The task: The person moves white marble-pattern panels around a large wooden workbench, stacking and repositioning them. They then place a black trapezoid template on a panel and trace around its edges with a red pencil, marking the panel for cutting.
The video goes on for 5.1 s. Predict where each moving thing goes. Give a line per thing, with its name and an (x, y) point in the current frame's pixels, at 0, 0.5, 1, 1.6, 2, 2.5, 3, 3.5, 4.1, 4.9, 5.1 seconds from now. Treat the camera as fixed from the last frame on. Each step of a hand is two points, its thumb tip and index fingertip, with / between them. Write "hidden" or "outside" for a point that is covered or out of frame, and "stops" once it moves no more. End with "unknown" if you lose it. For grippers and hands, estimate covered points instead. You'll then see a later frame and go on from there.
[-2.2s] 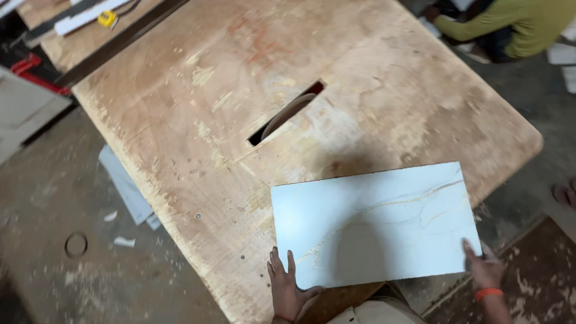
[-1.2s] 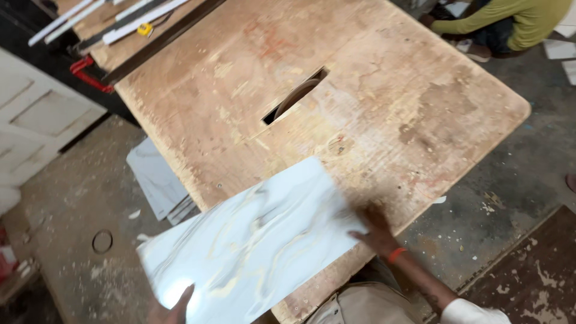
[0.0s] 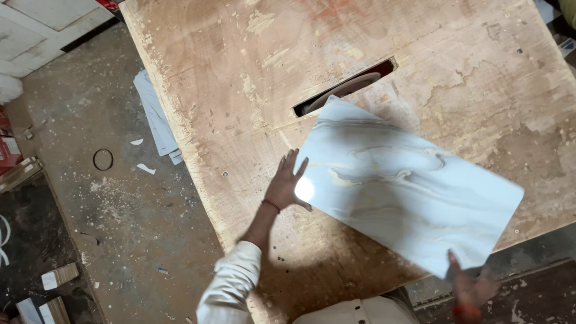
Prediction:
white marble-pattern panel: (405, 183) (418, 178) (443, 134) (360, 198) (382, 195) (434, 170) (443, 132) (365, 263) (396, 212) (410, 187) (411, 186)
left hand: (311, 211)/(308, 157) (326, 218)/(315, 161) (371, 208)/(345, 164) (270, 174)/(288, 130) (288, 188)/(297, 142) (342, 210)/(328, 163) (377, 213)/(344, 174) (274, 306)/(254, 271) (317, 207)/(308, 161) (320, 213)/(314, 166) (323, 213)/(316, 166)
right hand: (448, 255)/(479, 264) (490, 227)/(505, 235) unknown

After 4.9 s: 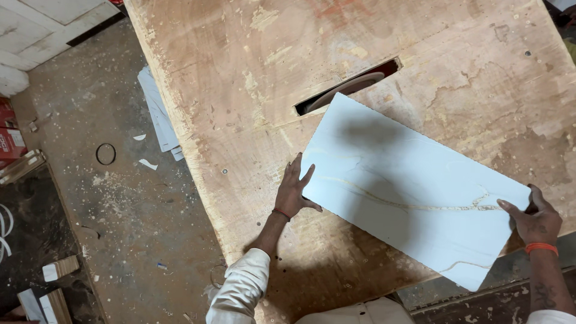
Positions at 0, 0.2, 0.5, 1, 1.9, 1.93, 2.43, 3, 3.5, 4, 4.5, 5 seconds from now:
white marble-pattern panel: (412, 189) (413, 187) (413, 186) (388, 197) (451, 118) (450, 116) (436, 167) (357, 199) (427, 175) (441, 111) (336, 258) outside
left hand: (320, 213)/(316, 165) (323, 213)/(318, 165) (325, 211)/(319, 163) (299, 201)/(304, 153) (398, 198)/(366, 164) (398, 197)/(367, 163) (343, 211)/(336, 165) (270, 170)/(285, 138) (333, 212)/(325, 170) (391, 207)/(359, 179) (221, 298)/(223, 294) outside
right hand: (497, 199)/(527, 185) (499, 193)/(534, 180) (499, 189)/(540, 176) (465, 232)/(489, 221) (506, 73)/(533, 64) (506, 69)/(532, 61) (511, 152)/(527, 156) (414, 256)/(423, 262) (494, 163)/(551, 158) unknown

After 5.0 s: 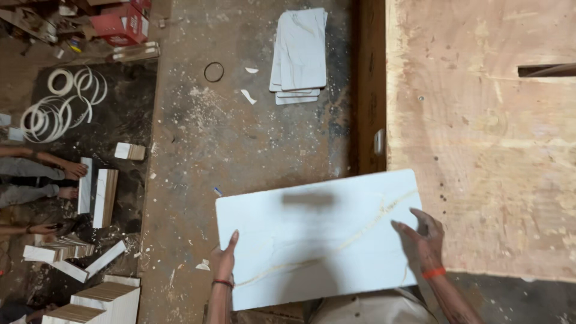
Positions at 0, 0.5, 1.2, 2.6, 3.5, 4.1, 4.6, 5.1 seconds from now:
white marble-pattern panel: (320, 239) (480, 211) (477, 201) (565, 196) outside outside outside outside
left hand: (239, 228)/(239, 230) (376, 188)/(368, 177) (382, 143)/(359, 135) (548, 193)/(519, 173) unknown
right hand: (404, 226)/(416, 211) (496, 223)/(543, 218) (532, 220)/outside outside outside outside outside outside

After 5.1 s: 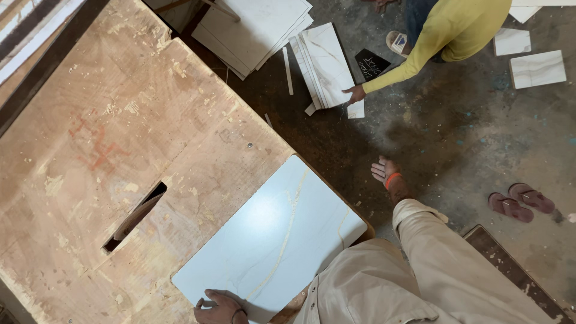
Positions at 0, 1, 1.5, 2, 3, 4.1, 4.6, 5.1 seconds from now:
white marble-pattern panel: (268, 246) (268, 246) (268, 246) (269, 249) (278, 241) hidden (278, 237) (284, 236)
left hand: (202, 288)/(197, 301) (198, 285)/(195, 301) (198, 286)/(196, 301) (198, 284)/(197, 300) (211, 280)/(207, 293) unknown
right hand: (377, 146)/(372, 152) (404, 114)/(380, 117) (393, 129)/(375, 134) (397, 119)/(379, 127) (395, 124)/(377, 129) (382, 96)/(370, 99) (397, 93)/(374, 106) (434, 97)/(396, 95)

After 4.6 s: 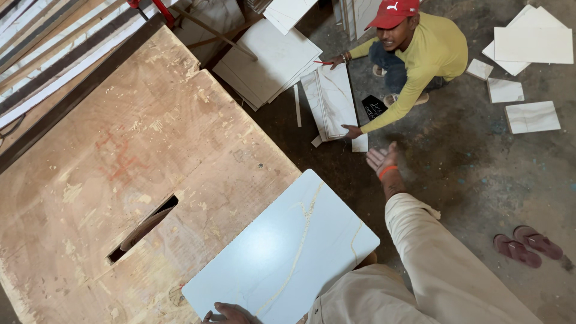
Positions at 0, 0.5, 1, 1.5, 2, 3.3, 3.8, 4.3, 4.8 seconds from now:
white marble-pattern panel: (281, 261) (287, 261) (290, 259) (290, 259) (291, 257) stops
black trapezoid template: (373, 107) (373, 107) (373, 107) (373, 107) (373, 107) (373, 107) (373, 107) (390, 110) (272, 266)
left hand: (214, 299)/(204, 306) (223, 293)/(221, 307) (350, 273)/(332, 232) (343, 270)/(327, 235) (324, 250)/(315, 235) (320, 252)/(315, 239) (319, 253)/(315, 240) (308, 245)/(302, 230) (272, 272)/(264, 267)
right hand: (399, 128)/(378, 139) (433, 133)/(398, 130) (435, 143)/(400, 142) (425, 151)/(399, 153) (442, 130)/(416, 139) (398, 159)/(394, 166) (400, 151)/(395, 159) (393, 118)/(393, 119) (356, 136)/(353, 139)

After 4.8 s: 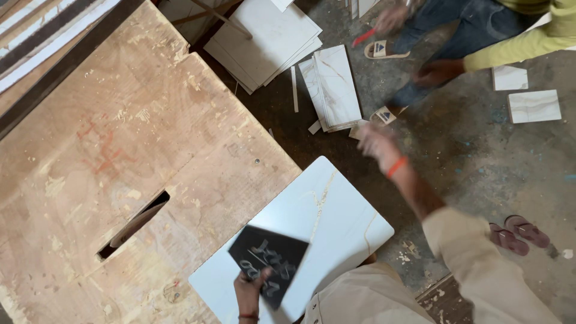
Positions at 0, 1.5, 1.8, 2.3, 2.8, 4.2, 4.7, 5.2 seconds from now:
black trapezoid template: (268, 261) outside (279, 323) (282, 316) (279, 323) (275, 319) (275, 307) (277, 297)
red pencil: hidden (344, 275) (346, 273) (346, 267) (345, 274) (387, 267) (285, 294) (284, 290)
left hand: (269, 267)/(260, 261) (295, 315)/(286, 306) (296, 313)/(288, 306) (298, 311)/(291, 305) (324, 291)/(315, 294) (321, 292)/(317, 289) (333, 285)/(334, 279) (334, 285)/(336, 269)
right hand: (360, 130)/(356, 133) (336, 278)/(327, 275) (338, 274)/(332, 273) (334, 274)/(337, 272) (332, 280)/(333, 275) (366, 275)/(366, 272) (286, 310)/(292, 308) (291, 306)/(294, 303)

